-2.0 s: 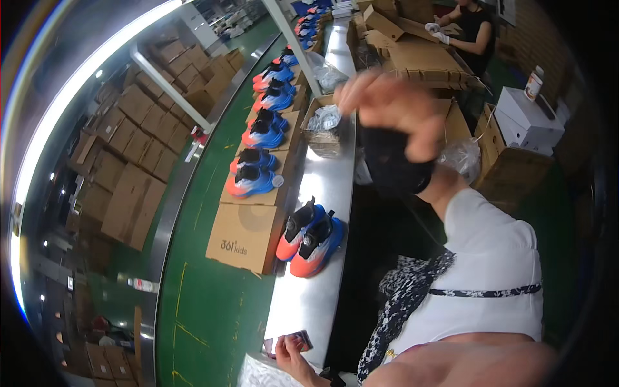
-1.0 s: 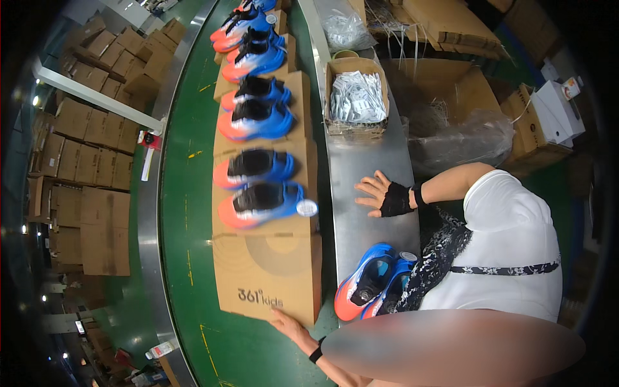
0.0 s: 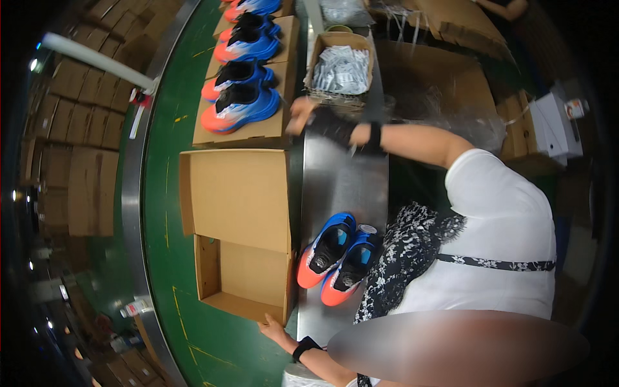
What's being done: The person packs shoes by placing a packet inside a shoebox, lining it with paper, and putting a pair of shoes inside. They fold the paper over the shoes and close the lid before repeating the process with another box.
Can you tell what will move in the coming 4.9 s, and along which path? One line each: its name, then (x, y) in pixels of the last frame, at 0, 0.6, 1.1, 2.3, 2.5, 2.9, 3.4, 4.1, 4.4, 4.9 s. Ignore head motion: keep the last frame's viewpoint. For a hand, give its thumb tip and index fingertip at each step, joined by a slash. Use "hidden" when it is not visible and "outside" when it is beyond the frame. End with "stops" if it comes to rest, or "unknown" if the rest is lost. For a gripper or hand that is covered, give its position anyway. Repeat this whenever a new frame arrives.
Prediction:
brown 361° kids shoebox: (244, 263) (234, 327) stops
blue and orange sneaker: (350, 266) (350, 266) (350, 266) (350, 266) (350, 266) (350, 266) (362, 244) (260, 273) hidden hidden
blue and orange sneaker: (326, 250) (326, 250) (326, 250) (326, 250) (326, 250) (326, 250) (326, 250) (326, 250) (326, 250) (339, 256)
white patterned tissue paper sheet: hidden hidden outside (232, 341) (228, 335) (254, 231) (266, 211) (244, 237) stops
small white desiccant packet: hidden (301, 77) (246, 278) hidden hidden hidden hidden hidden hidden hidden
left hand: (266, 312)/(257, 311) (284, 355)/(280, 355) (315, 382)/(313, 381) (190, 310)/(193, 300) (190, 293)/(181, 289) (287, 311)/(263, 329) (269, 309)/(280, 299) (240, 322)/(239, 316) (257, 267)/(242, 264) (344, 270)/(313, 260)
right hand: (290, 130)/(289, 118) (308, 75)/(304, 70) (292, 274)/(275, 278) (231, 284)/(213, 268) (230, 251)/(211, 226) (247, 49)/(254, 31) (397, 212)/(380, 201) (267, 267)/(270, 254) (317, 275)/(292, 273) (361, 236)/(327, 247)

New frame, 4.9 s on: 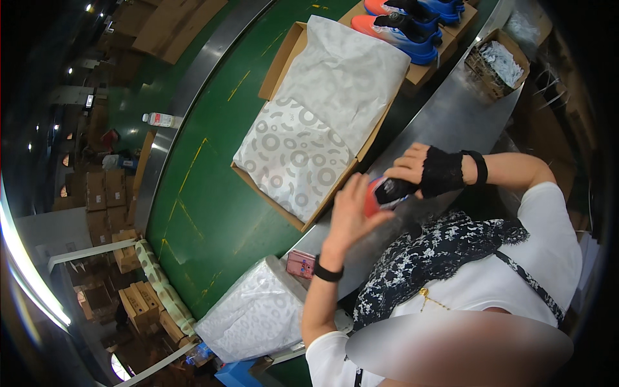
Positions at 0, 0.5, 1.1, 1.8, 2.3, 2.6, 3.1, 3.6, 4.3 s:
brown 361° kids shoebox: (298, 160) (298, 160) (275, 168) (308, 161) hidden hidden hidden hidden hidden
brown 361° kids shoebox: (411, 53) (411, 53) (411, 53) (411, 53) (411, 53) (411, 53) (374, 54) (340, 111) (320, 156)
blue and orange sneaker: (395, 191) (295, 148) hidden hidden hidden hidden hidden hidden hidden
blue and orange sneaker: (397, 37) (397, 37) (397, 37) (397, 37) (397, 37) (370, 92) (392, 215) stops
blue and orange sneaker: (404, 15) (404, 15) (404, 15) (404, 15) (404, 15) (372, 56) (365, 199) stops
left hand: (385, 207)/(369, 178) (298, 153)/(308, 152) (273, 209)/(286, 206) (272, 220)/(284, 201) (251, 317)/(251, 301) (260, 302)/(259, 290) (354, 175)/(348, 187) (331, 154)/(332, 153) (273, 220)/(272, 217)
right hand: (420, 190)/(391, 175) (387, 186)/(377, 169) (350, 164)/(331, 159) (342, 157)/(322, 152) (406, 66)/(394, 40) (390, 116)/(379, 101) (344, 131)/(339, 120) (334, 104)/(318, 88) (471, 56)/(475, 58)

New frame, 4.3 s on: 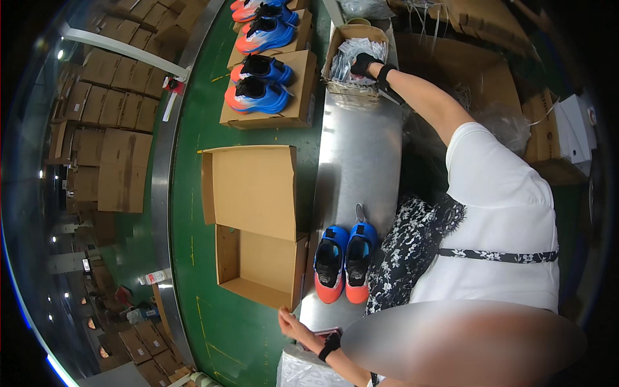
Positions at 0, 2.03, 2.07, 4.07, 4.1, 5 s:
blue and orange sneaker: (330, 263) (330, 263) (330, 263) (330, 263) (330, 263) (324, 252)
white patterned tissue paper sheet: hidden (241, 334) (238, 325) (279, 202) (279, 201) (271, 215)
left hand: (281, 313)/(282, 310) (227, 309)/(220, 303) (232, 295)/(217, 293) (271, 246)/(270, 236) (277, 243)/(274, 235) (349, 266)/(318, 267)
right hand: (349, 66)/(353, 63) (265, 278)/(262, 266) (254, 258)/(257, 251) (315, 247)/(309, 240) (319, 247)/(311, 241) (329, 267)/(315, 261)

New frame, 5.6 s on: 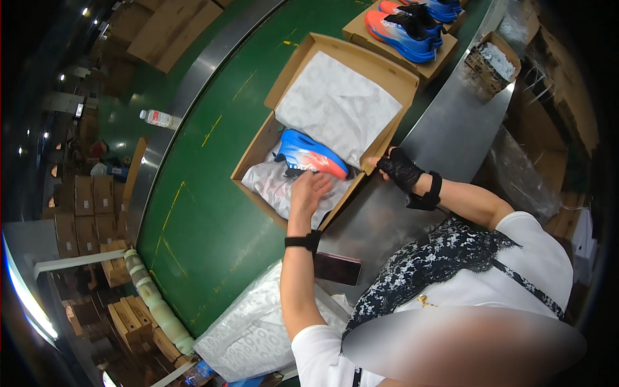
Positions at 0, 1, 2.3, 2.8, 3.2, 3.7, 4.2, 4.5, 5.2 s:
brown 361° kids shoebox: (300, 166) (326, 151) (378, 141) (367, 144) (348, 190) (339, 383) outside hidden hidden
brown 361° kids shoebox: (401, 48) (401, 48) (401, 48) (401, 48) (401, 48) (401, 48) (401, 48) (401, 48) (365, 79)
blue and orange sneaker: (400, 37) (400, 37) (400, 37) (400, 37) (400, 37) (400, 37) (403, 39) (445, 187) (450, 188)
blue and orange sneaker: (411, 18) (411, 18) (411, 18) (411, 18) (411, 18) (411, 18) (411, 23) (420, 152) (422, 171)
smartphone in pink case: (336, 268) (336, 268) (336, 268) (336, 268) (336, 268) (336, 268) (346, 251) (336, 257) (336, 257)
left hand: (309, 170)/(316, 169) (311, 196)/(312, 194) (349, 191)/(350, 185) (317, 182)/(325, 174) (306, 245)/(305, 223) (338, 384)/(340, 361) (323, 251)/(321, 246) (392, 156)/(374, 148) (402, 133)/(371, 125)
right hand: (371, 161)/(375, 160) (389, 163)/(368, 159) (379, 211)/(368, 198) (380, 214)/(366, 200) (406, 197)/(397, 188) (421, 43)/(418, 29) (400, 53)/(400, 42) (434, 166)/(434, 157) (418, 118)/(402, 90)

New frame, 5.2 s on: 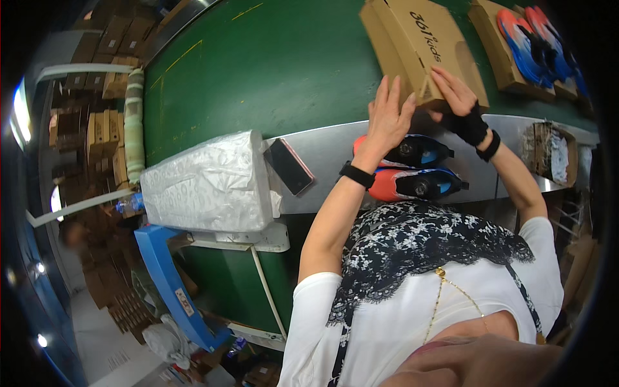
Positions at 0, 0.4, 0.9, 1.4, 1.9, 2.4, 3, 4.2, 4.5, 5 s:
brown 361° kids shoebox: (424, 53) (388, 57) (393, 54) stops
blue and orange sneaker: (416, 185) (416, 185) (416, 185) (416, 185) (416, 185) (416, 185) (437, 192) hidden hidden hidden
blue and orange sneaker: (406, 151) (406, 151) (406, 151) (406, 151) (406, 151) (406, 151) (406, 151) (406, 151) (442, 168) (367, 143)
white patterned tissue paper sheet: hidden hidden (210, 185) (212, 190) (319, 57) (408, 67) (423, 76) (450, 68) (440, 62) (467, 52)
left hand: (415, 103)/(395, 81) (377, 97)/(358, 82) (312, 116)/(300, 111) (196, 198)/(204, 202) (357, 44)/(367, 46) (324, 118)/(302, 93) (323, 94)/(328, 100) (398, 107)/(392, 89) (406, 116)/(393, 90) (363, 165)/(344, 134)
right hand: (440, 106)/(439, 72) (506, 82)/(514, 70) (441, 77)/(444, 46) (407, 132)/(391, 95) (381, 104)/(375, 64) (535, 68)/(531, 74) (464, 200)/(467, 179) (445, 130)/(453, 108) (449, 185)/(461, 156) (425, 145)/(433, 122)

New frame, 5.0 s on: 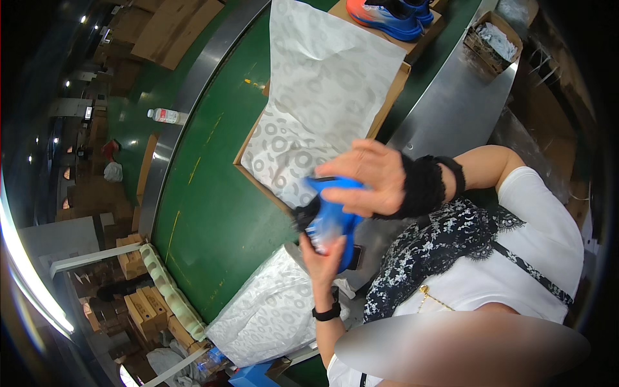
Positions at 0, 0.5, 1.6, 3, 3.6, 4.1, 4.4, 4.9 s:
brown 361° kids shoebox: (300, 155) (285, 170) (284, 157) outside hidden hidden hidden hidden
brown 361° kids shoebox: (397, 31) (397, 31) (397, 31) (397, 31) (397, 31) (397, 31) (397, 31) (375, 29)
blue and orange sneaker: (331, 218) (295, 152) hidden hidden hidden hidden hidden hidden
blue and orange sneaker: (384, 17) (384, 17) (384, 17) (384, 17) (384, 17) (346, 59) (419, 187) (425, 183)
blue and orange sneaker: (406, 7) (406, 7) (406, 7) (406, 7) (406, 7) (362, 33) (399, 156) (401, 158)
smartphone in pink case: (352, 257) (352, 257) (352, 257) (352, 257) (324, 259) stops
left hand: (340, 236)/(312, 224) (306, 152)/(315, 156) (284, 203)/(294, 194) (273, 352)/(260, 326) (318, 268)/(308, 251) (345, 201)/(337, 193) (367, 160)/(346, 154) (372, 149)/(352, 148)
right hand: (353, 204)/(338, 191) (375, 155)/(374, 147) (351, 161)/(332, 157) (344, 100)/(265, 48) outside (383, 60)/(379, 54) (415, 164)/(409, 155) (360, 109)/(337, 90)

